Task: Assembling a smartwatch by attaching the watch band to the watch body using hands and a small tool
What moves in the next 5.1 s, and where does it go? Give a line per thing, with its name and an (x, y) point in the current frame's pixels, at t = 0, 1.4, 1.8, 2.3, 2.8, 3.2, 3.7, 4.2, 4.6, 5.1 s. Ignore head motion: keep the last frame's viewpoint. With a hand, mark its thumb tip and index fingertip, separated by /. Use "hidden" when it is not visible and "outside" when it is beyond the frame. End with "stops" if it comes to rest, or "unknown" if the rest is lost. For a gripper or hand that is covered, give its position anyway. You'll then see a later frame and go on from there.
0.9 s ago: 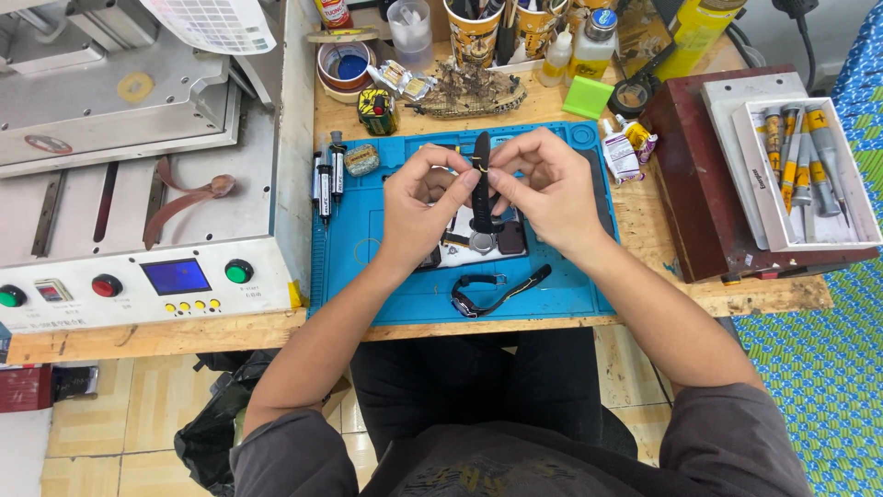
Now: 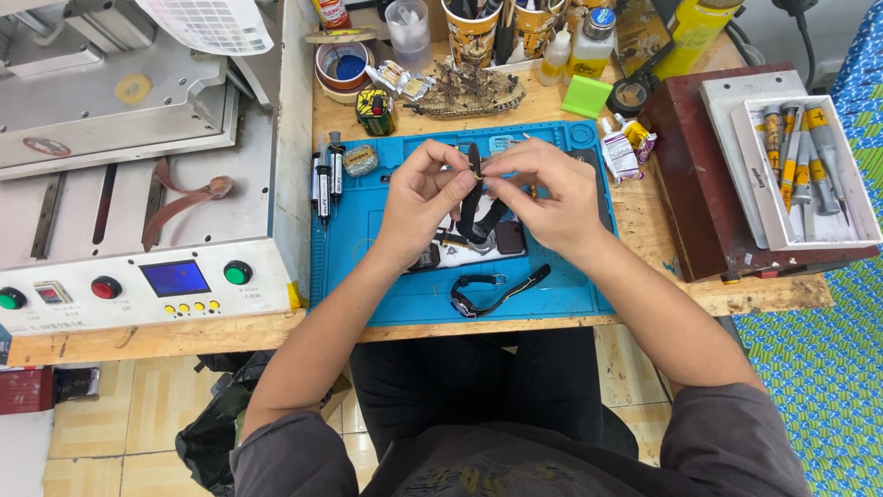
thin yellow rubber band: (477, 175) (489, 177) (484, 178) (497, 177) (503, 175) (480, 157) (478, 161) (480, 159) (478, 160) hidden
left hand: (470, 175)/(461, 171) (490, 199)/(476, 165) (488, 201)/(482, 167) (483, 184)/(494, 170) (483, 183)/(491, 172) (463, 169)/(467, 156) (464, 176)/(469, 160) (470, 181)/(474, 161) (467, 178)/(471, 158) (470, 183)/(471, 175)
right hand: (487, 176)/(487, 167) (501, 172)/(500, 184) (505, 173)/(508, 185) (502, 179)/(520, 173) (511, 178)/(534, 156) (494, 166)/(507, 151) (479, 170)/(488, 160) (483, 160)/(489, 155) (484, 159)/(491, 155) (485, 166)/(490, 165)

